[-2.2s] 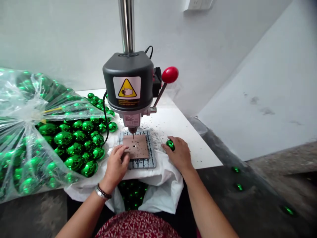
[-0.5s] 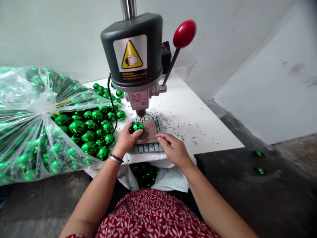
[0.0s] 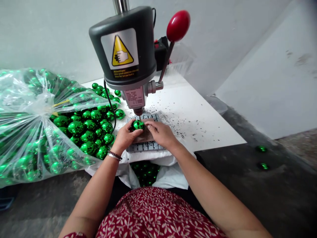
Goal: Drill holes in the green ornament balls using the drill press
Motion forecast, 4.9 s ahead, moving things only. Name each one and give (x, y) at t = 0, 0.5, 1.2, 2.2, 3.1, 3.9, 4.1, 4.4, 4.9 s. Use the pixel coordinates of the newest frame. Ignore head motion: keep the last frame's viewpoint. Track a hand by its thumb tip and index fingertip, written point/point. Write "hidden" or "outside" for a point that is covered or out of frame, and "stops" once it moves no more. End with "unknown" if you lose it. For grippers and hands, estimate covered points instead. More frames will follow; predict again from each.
drill press lever with red knob: (178, 26) (178, 26) (178, 26) (183, 43) (187, 100) (189, 89) (190, 56) stops
shiny green ornament ball: (138, 126) (141, 128) (143, 128) (144, 128) (144, 128) (144, 128) (142, 132) (145, 151) hidden
left hand: (141, 130)/(138, 120) (144, 134)/(142, 120) (146, 133)/(143, 121) (146, 134)/(143, 122) (146, 134)/(143, 122) (146, 134)/(143, 123) (144, 139)/(142, 125) (127, 143)/(133, 131) (121, 120)/(122, 110)
right hand: (148, 126)/(142, 124) (144, 127)/(141, 120) (157, 113)/(155, 110) (171, 32)/(183, 59) (170, 96)/(176, 99) (169, 86)/(174, 90) (170, 40)/(177, 57) (172, 44)/(176, 58) (170, 43)/(173, 59)

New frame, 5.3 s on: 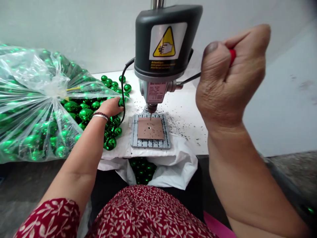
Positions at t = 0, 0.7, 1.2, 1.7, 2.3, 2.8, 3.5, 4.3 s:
drill press lever with red knob: (231, 57) (211, 58) (210, 57) (214, 58) (218, 59) (221, 59) (220, 87) (212, 104)
shiny green ornament ball: (121, 102) (140, 126) (145, 121) (147, 123) (145, 121) (149, 123) (150, 125) (151, 125)
left hand: (123, 109)/(120, 103) (146, 126)/(141, 121) (150, 125)/(144, 117) (152, 129)/(147, 117) (150, 125)/(148, 121) (152, 131)/(150, 117) (153, 132)/(151, 118) (154, 132)/(152, 119)
right hand: (218, 42)/(217, 56) (207, 41)/(200, 52) (203, 41)/(199, 53) (209, 41)/(202, 54) (204, 47)/(205, 54) (206, 48)/(207, 57) (203, 76)/(207, 82) (194, 98)/(200, 99)

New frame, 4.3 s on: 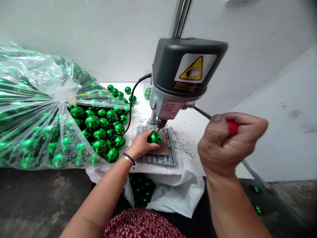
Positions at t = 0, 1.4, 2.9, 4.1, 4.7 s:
drill press lever with red knob: (231, 128) (248, 82) (245, 94) stops
shiny green ornament ball: (156, 138) (146, 149) hidden hidden hidden
shiny green ornament ball: hidden hidden (125, 126) (149, 137) (154, 136)
left hand: (158, 147)/(157, 132) (148, 152)/(149, 142) (129, 132)/(124, 119) (153, 141)/(149, 130) (158, 144)/(154, 130)
right hand: (211, 119)/(216, 121) (233, 68)/(228, 79) (227, 83)/(223, 88) (235, 80)/(227, 88) (231, 80)/(231, 89)

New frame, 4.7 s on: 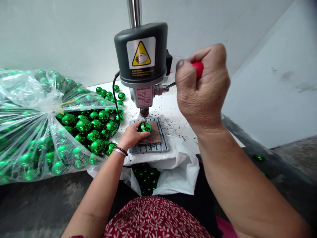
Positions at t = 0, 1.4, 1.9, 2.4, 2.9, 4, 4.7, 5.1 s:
drill press lever with red knob: (197, 69) (199, 70) (197, 90) (191, 103) (187, 113) (199, 70) stops
shiny green ornament ball: (145, 128) (146, 130) (146, 129) (146, 129) (146, 130) (147, 193) hidden hidden
shiny green ornament ball: (98, 147) (98, 147) (98, 147) (98, 147) (98, 147) (102, 148) (133, 134) (140, 130)
left hand: (149, 134)/(144, 122) (149, 136)/(146, 122) (150, 136)/(147, 123) (150, 136)/(146, 123) (150, 136)/(147, 124) (104, 153)/(99, 138) (134, 132)/(132, 125) (143, 132)/(141, 124)
right hand: (181, 59)/(186, 67) (179, 62)/(191, 67) (180, 85)/(185, 86) (178, 96)/(183, 97) (174, 108)/(180, 108) (183, 65)/(183, 64) (180, 62)/(184, 68) (180, 63)/(186, 67)

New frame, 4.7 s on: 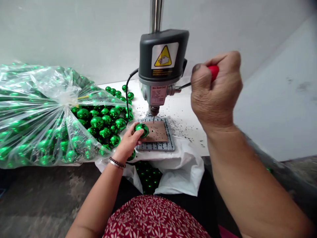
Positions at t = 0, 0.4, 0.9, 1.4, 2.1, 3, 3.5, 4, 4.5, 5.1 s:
drill press lever with red knob: (212, 72) (214, 71) (215, 71) (214, 71) (214, 71) (212, 84) (213, 84) (213, 85) (210, 93) (202, 109)
shiny green ornament ball: (142, 131) (148, 128) (149, 126) (147, 124) (153, 128) (153, 128) stops
left hand: (143, 128)/(141, 122) (151, 129)/(149, 122) (152, 126)/(151, 121) (151, 126)/(148, 119) (156, 132)/(153, 121) (156, 133)/(154, 123) (156, 134)/(154, 122) (156, 134)/(153, 121) (157, 134)/(155, 123) (157, 135)/(156, 124)
right hand: (199, 63)/(201, 69) (197, 64)/(203, 69) (202, 63)/(206, 70) (200, 62)/(207, 68) (200, 63)/(208, 68) (197, 76)/(201, 79) (200, 76)/(202, 78) (198, 79)/(201, 81) (197, 86)/(202, 89) (188, 104)/(195, 106)

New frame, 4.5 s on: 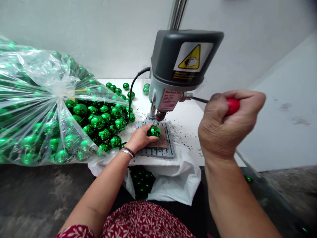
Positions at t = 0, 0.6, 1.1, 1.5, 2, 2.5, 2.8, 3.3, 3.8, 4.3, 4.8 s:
drill press lever with red knob: (231, 106) (217, 121) (239, 92) (243, 59) (245, 62) (247, 62) (250, 62) (253, 62) (247, 69) stops
shiny green ornament ball: (155, 132) (155, 132) (154, 133) (154, 134) (161, 156) (162, 197) stops
shiny green ornament ball: hidden hidden hidden hidden hidden (126, 148) (126, 148) (129, 151) (137, 142) (149, 133) (153, 131)
left hand: (157, 139)/(156, 126) (157, 139)/(157, 128) (156, 138)/(155, 130) (154, 141)/(157, 129) (155, 136)/(156, 131) (144, 118)/(146, 118) (135, 115)/(139, 114) (127, 158)/(130, 144) (140, 145)/(131, 135) (150, 135)/(144, 126) (152, 136)/(150, 125)
right hand: (217, 96)/(221, 99) (202, 114)/(209, 116) (227, 77)/(225, 84) (224, 53)/(223, 63) (230, 53)/(226, 66) (229, 54)/(233, 67) (230, 54)/(223, 62) (235, 51)/(229, 54) (230, 59)/(231, 69) (227, 57)/(239, 66) (231, 56)/(245, 65)

